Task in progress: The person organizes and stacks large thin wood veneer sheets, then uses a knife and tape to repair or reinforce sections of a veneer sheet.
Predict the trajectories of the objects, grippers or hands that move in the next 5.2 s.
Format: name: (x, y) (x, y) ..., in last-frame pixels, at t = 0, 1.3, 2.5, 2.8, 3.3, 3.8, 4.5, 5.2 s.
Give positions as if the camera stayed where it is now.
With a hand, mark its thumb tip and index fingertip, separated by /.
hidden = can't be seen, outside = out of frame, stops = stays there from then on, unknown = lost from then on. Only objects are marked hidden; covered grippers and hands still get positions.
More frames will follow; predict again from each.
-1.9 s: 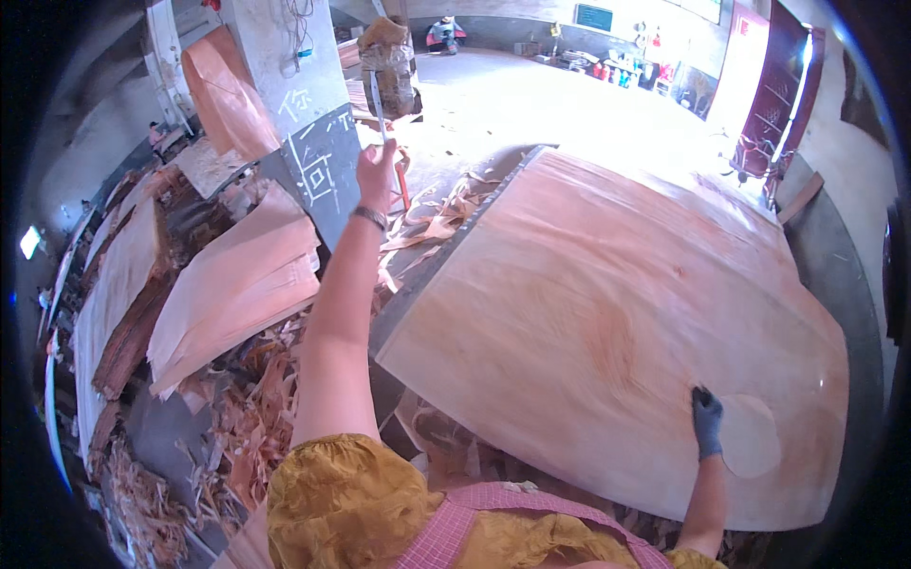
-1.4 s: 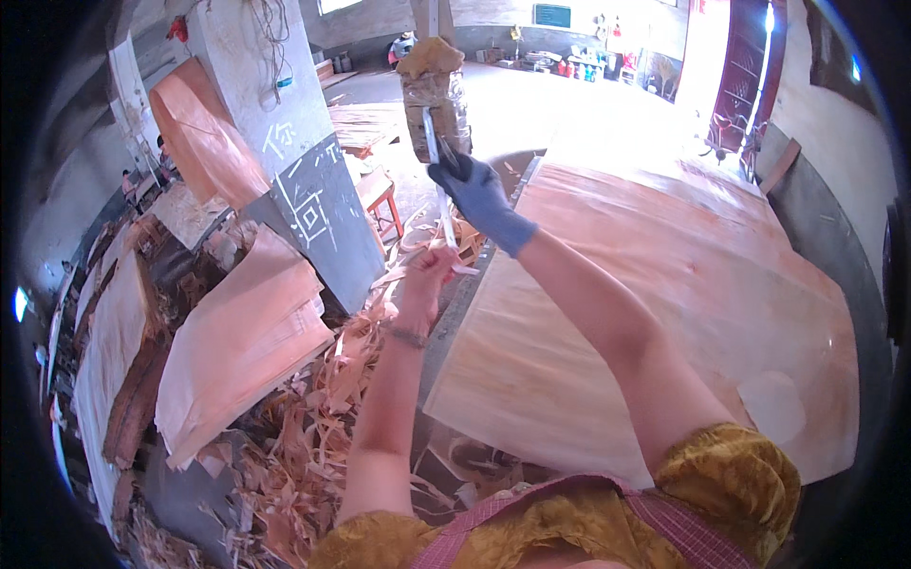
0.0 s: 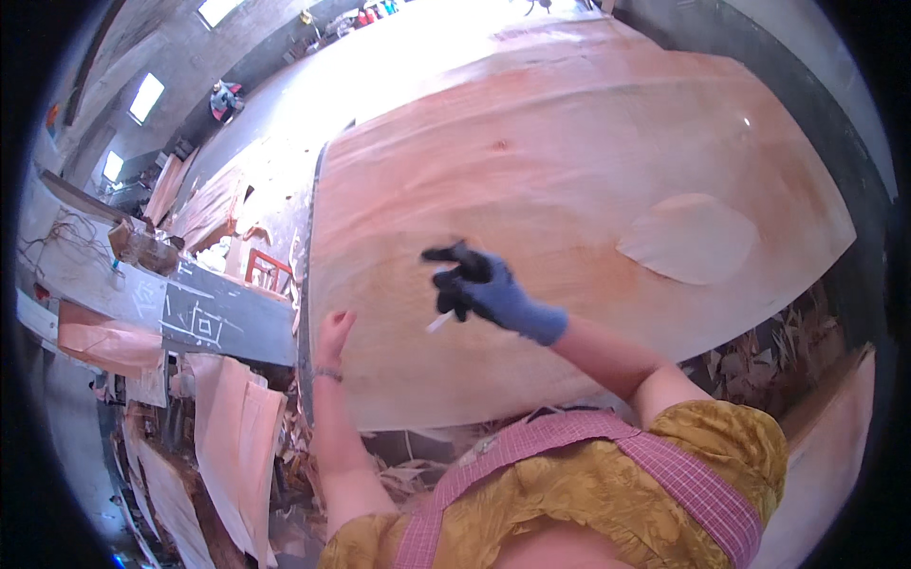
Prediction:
utility knife: (453, 255) (665, 319) (706, 279) (756, 237) (770, 305) (771, 314) (790, 268) (746, 223)
white tape strip: (441, 321) (643, 294) (686, 291) (738, 251) (754, 308) (752, 306) (782, 277) (735, 227)
left hand: (362, 304)/(362, 306) (628, 264)/(623, 250) (630, 286)/(631, 262) (640, 261)/(641, 239) (729, 297)/(739, 277) (732, 303)/(741, 280) (737, 302)/(742, 279) (720, 226)/(724, 206)
right hand: (445, 275)/(437, 255) (656, 324)/(652, 327) (706, 293)/(705, 302) (746, 252)/(744, 257) (760, 311)/(758, 318) (764, 318)/(759, 324) (786, 279)/(788, 280) (738, 227)/(734, 234)

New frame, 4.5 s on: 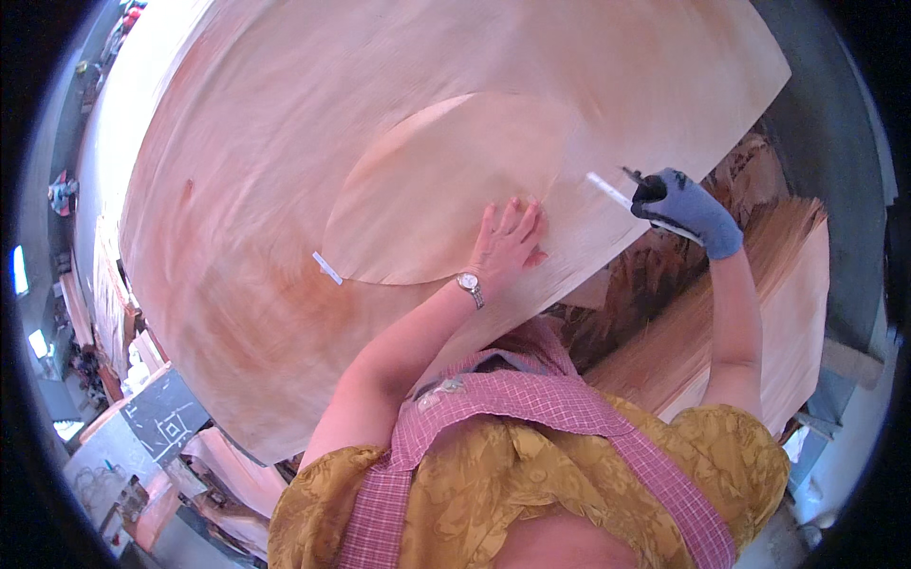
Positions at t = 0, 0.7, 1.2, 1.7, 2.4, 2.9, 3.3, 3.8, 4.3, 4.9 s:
large thin veneer sheet: (320, 213) (320, 213) (320, 213) (320, 213) (319, 205) (322, 249) (348, 238) stops
utility knife: (642, 182) (533, 110) (523, 90) (409, 235) (452, 209) (546, 262) (534, 266) (504, 263) (510, 267) (495, 269)
oval veneer patch: (444, 188) (444, 188) (444, 188) (444, 188) (443, 189) (532, 226) (549, 233) (548, 248) (550, 247) (547, 241)
white tape strip: (623, 201) (508, 126) (485, 119) (368, 313) (384, 417) (397, 473) (378, 460) (357, 447) (380, 371) (361, 391)
left hand: (538, 251)/(540, 212) (476, 135)/(474, 99) (464, 111)/(468, 94) (302, 188)/(279, 184) unknown
right hand: (632, 208)/(640, 202) (512, 127)/(512, 134) (497, 122)/(500, 132) (401, 253)/(405, 230) (456, 221)/(445, 188) (547, 270)/(538, 240) (537, 274)/(533, 247) (506, 266)/(506, 241) stops

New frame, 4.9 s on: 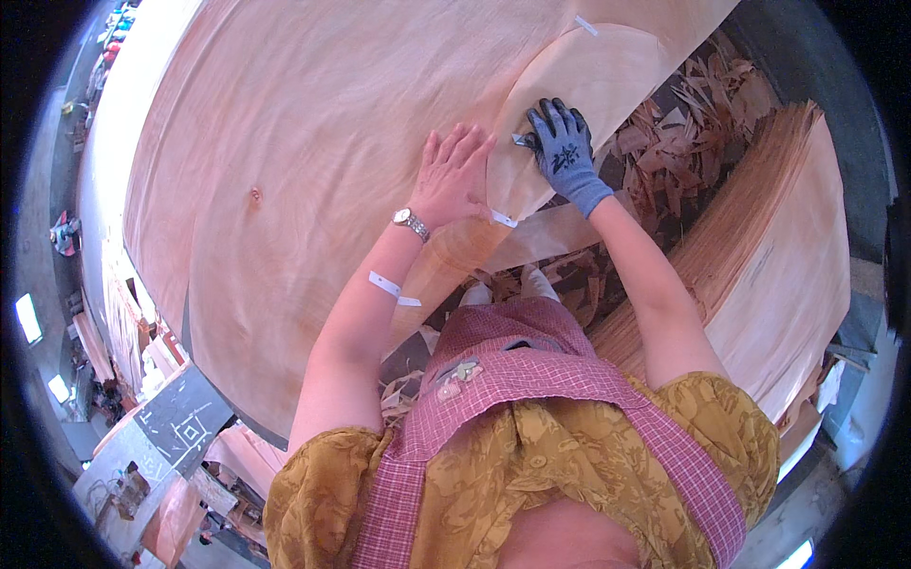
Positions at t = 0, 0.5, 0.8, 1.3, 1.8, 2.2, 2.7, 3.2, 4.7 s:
utility knife: (527, 141) (540, 140) (586, 202) (587, 255) (598, 216) (619, 167) (637, 200) (759, 155) (400, 85)
oval veneer patch: (572, 111) (573, 107) (595, 113) (621, 86) stops
white tape strip: (393, 290) (408, 272) (428, 236) (504, 197) (575, 151) (553, 161) (527, 172) (503, 183) (432, 235)
small veneer scrap: hidden hidden hidden (628, 143) (628, 143) (631, 152) (651, 166) (709, 108) (402, 128)
left hand: (489, 211)/(488, 132) (495, 153)/(501, 122) (547, 137)/(557, 98) (563, 132)/(571, 83) (557, 133)/(547, 78) unknown
right hand: (534, 140)/(533, 112) (548, 139)/(547, 113) (585, 213)/(592, 193) (588, 261)/(592, 248) (600, 220)/(598, 220) (619, 163)/(622, 163) (638, 185)/(634, 183) (737, 151)/(741, 137) (407, 96)/(402, 87)

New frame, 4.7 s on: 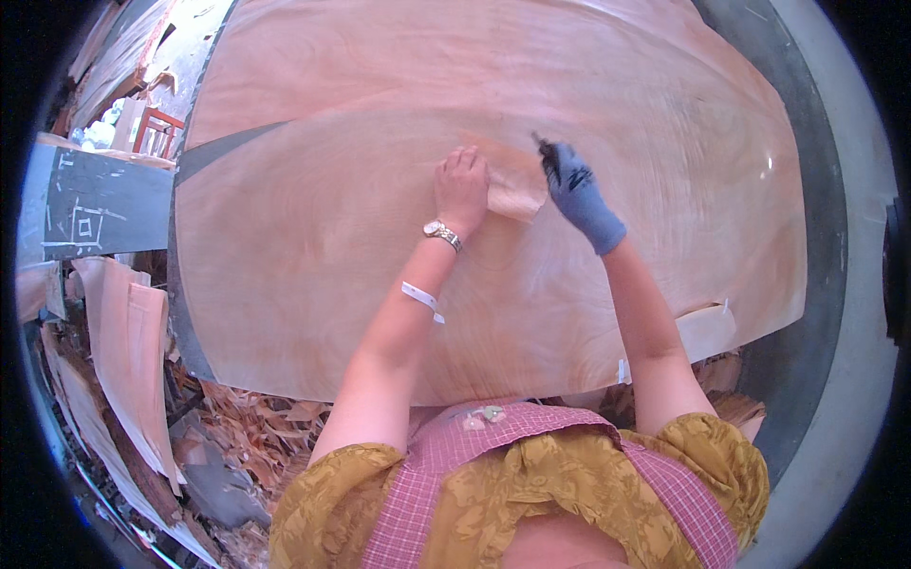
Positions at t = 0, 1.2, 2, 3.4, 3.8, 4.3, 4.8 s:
utility knife: (545, 149) (500, 158) (544, 184) (551, 248) (561, 156) (548, 194) (545, 204)
white tape strip: (423, 299) (439, 294) (441, 291) (524, 276) (527, 164) (514, 193) (529, 206)
left hand: (482, 169)/(481, 156) (497, 177)/(470, 131) (494, 176)/(461, 118) (487, 176)/(455, 125) (493, 179)/(490, 164) (494, 188)/(505, 174) (488, 204)/(513, 195)
right hand: (539, 165)/(543, 154) (516, 161)/(509, 155) (541, 189)/(542, 182) (542, 270)/(535, 273) (537, 169)/(531, 174) (529, 202)/(521, 209) (543, 213)/(545, 215)

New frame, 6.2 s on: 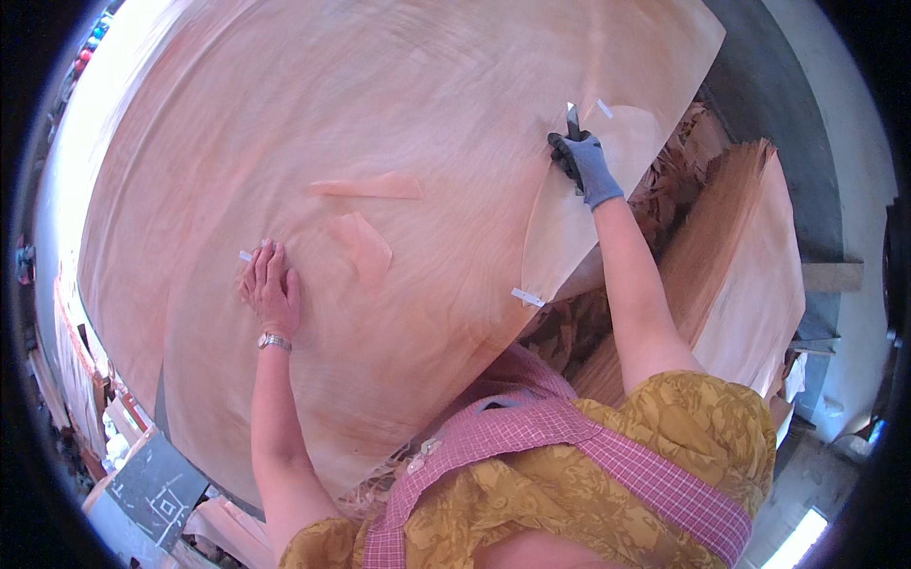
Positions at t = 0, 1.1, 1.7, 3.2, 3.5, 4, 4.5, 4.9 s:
large thin veneer sheet: (384, 228) (377, 324) (347, 327) (210, 452) (240, 400) (247, 388) (250, 400) (253, 395)
utility knife: (574, 131) (510, 472) hidden (250, 502) (228, 491) (231, 491) (236, 496) (238, 495)
long thin bamboo stick: hidden hidden hidden (229, 473) (163, 422) stops
left hand: (288, 274)/(279, 246) (298, 437)/(274, 421) (266, 421)/(253, 396) (199, 447)/(175, 435) (185, 394)/(164, 377) (183, 383)/(176, 372) (184, 390)/(176, 376) (188, 388)/(183, 378)
right hand: (550, 133)/(563, 143) (513, 471)/(513, 467) (486, 565)/(492, 564) (248, 503)/(251, 496) (223, 491)/(223, 489) (229, 494)/(230, 487) (232, 498)/(234, 490) (235, 497)/(237, 490)

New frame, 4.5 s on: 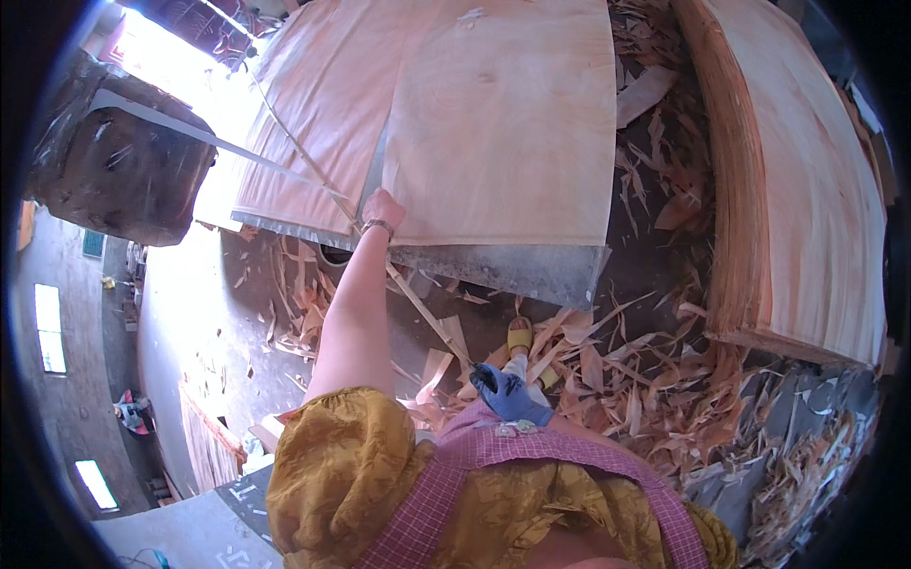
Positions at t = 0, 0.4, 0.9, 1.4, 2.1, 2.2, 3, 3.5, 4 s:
large thin veneer sheet: (498, 92) (499, 93) (504, 72) (526, 43) (535, 44) (525, 42) (796, 116) (850, 157) (850, 174)
utility knife: (481, 378) (484, 380) (521, 366) (592, 359) (608, 246) (602, 240) (839, 305) hidden (883, 329)
long thin bamboo stick: (356, 225) (357, 224) (394, 201) (568, 256) (605, 160) hidden hidden hidden hidden
left hand: (396, 206)/(384, 196) (401, 208)/(394, 201) (408, 141)/(394, 124) (404, 96)/(392, 77) (421, 201)/(415, 196) (411, 204)/(404, 197) (708, 184)/(690, 166) (840, 233)/(836, 226) (762, 269)/(763, 270)
right hand: (476, 384)/(478, 366) (479, 385)/(482, 368) (514, 371)/(519, 353) (588, 362)/(596, 352) (599, 242)/(609, 231) (590, 235)/(594, 227) (840, 293)/(836, 320) unknown

